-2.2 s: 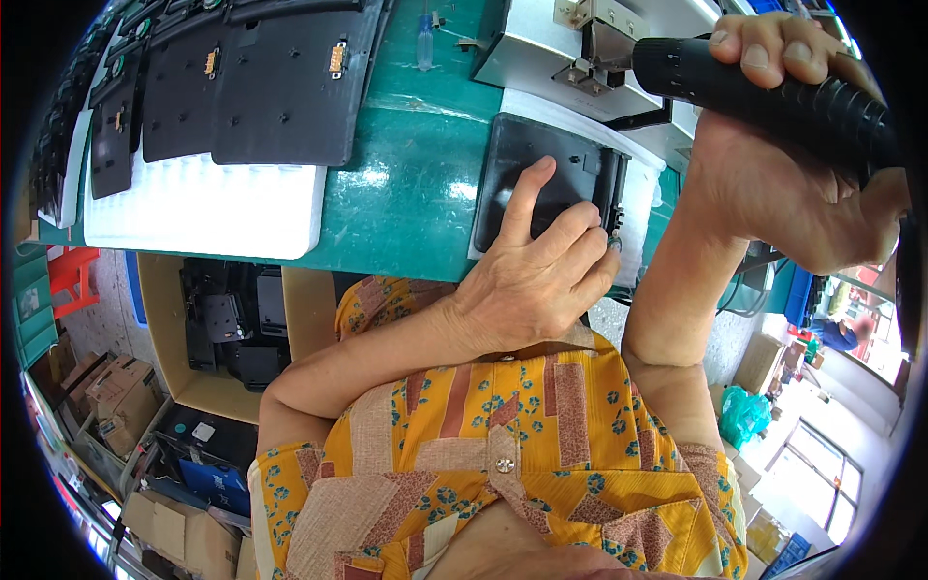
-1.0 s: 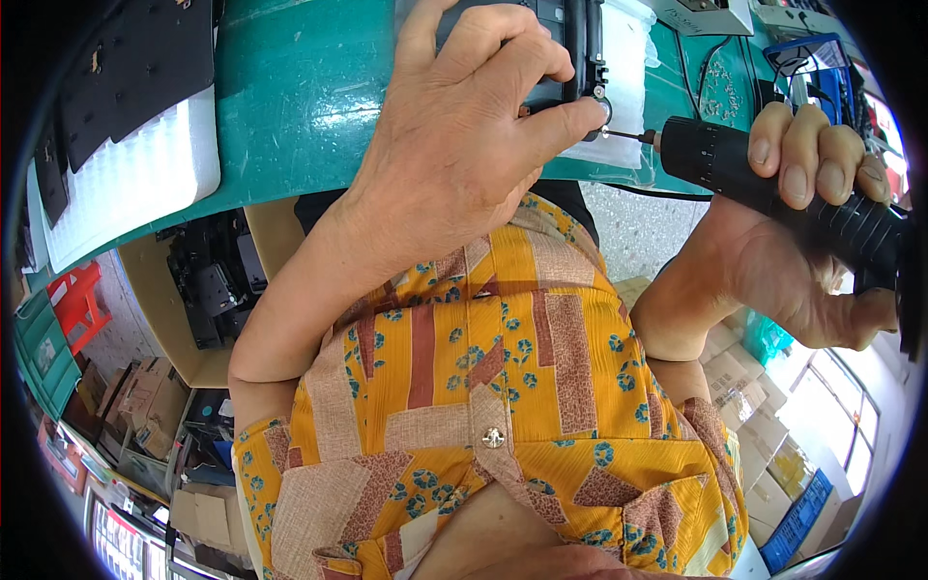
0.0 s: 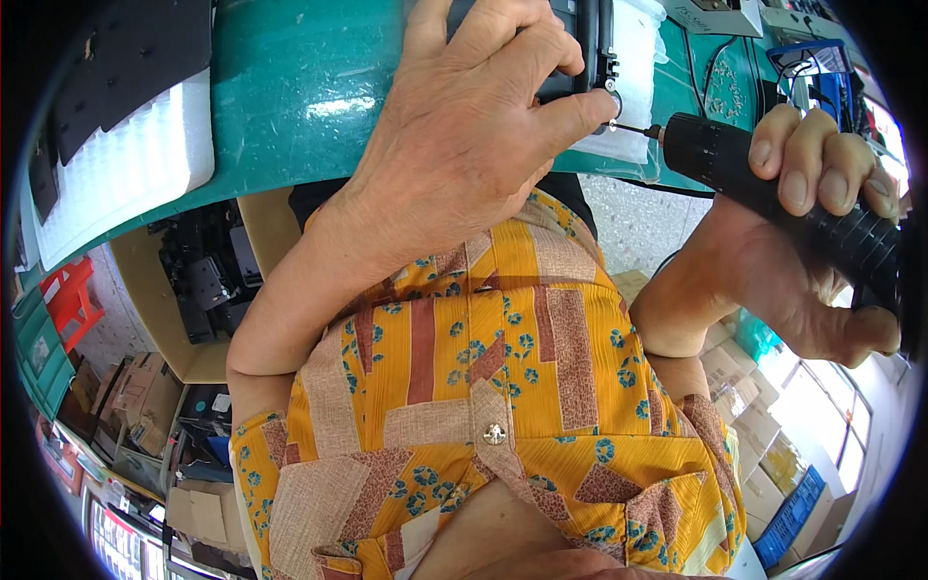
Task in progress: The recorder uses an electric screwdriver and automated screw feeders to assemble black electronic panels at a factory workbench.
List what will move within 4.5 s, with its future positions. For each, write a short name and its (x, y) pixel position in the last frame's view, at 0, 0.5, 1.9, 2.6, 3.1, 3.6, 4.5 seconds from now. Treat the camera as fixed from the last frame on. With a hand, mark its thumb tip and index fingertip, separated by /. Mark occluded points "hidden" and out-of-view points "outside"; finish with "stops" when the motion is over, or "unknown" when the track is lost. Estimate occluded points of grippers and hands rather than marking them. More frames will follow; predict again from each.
black electric screwdriver: (798, 196) (788, 214) (829, 245) (820, 214) (816, 214) (814, 191) (814, 205)
left hand: (554, 93)/(605, 88) (566, 81)/(612, 85) (488, 108)/(548, 87) (488, 117)/(543, 86) (501, 121)/(545, 82) (628, 107)/(644, 85) (604, 103)/(603, 96)
right hand: (846, 415)/(881, 241) (824, 443)/(878, 244) (851, 270)/(848, 217) (838, 222)/(836, 176) (853, 276)/(856, 202) (858, 307)/(863, 211) (849, 294)/(854, 200)

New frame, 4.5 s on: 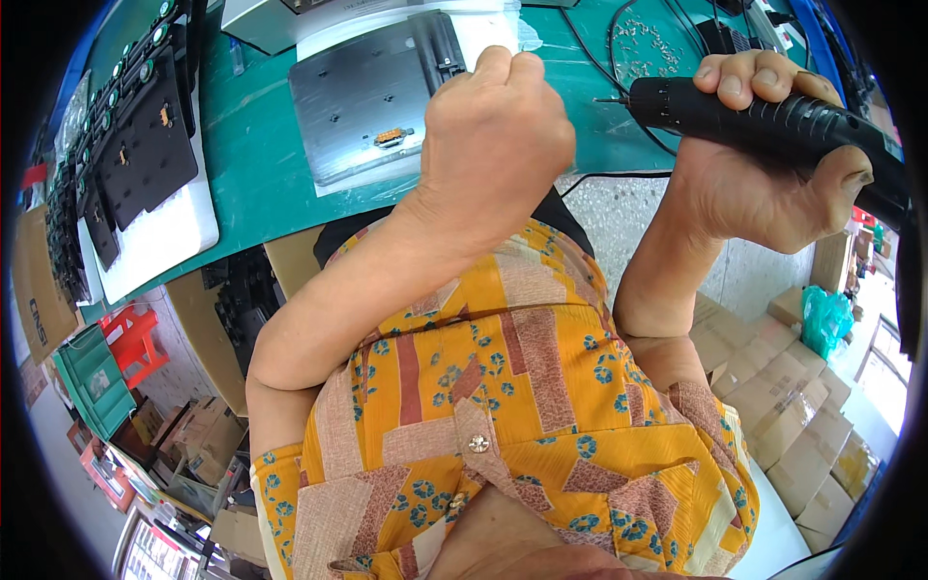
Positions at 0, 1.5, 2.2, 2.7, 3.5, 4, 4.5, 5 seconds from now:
black electric screwdriver: (776, 130) (718, 170) (557, 116) (555, 65) (498, 77) (498, 56) (567, 71) (578, 23)
left hand: (538, 117)/(529, 111) (484, 207)/(495, 184) (398, 176)/(408, 152) (406, 173)/(414, 143) (412, 178)/(417, 140) (429, 181)/(433, 148) (441, 148)/(434, 123) (428, 145)/(424, 128)
right hand: (863, 229)/(817, 95) (870, 379)/(867, 191) (803, 370)/outside (845, 197)/outside (815, 247)/outside (824, 260)/outside (757, 226)/outside (625, 130)/outside

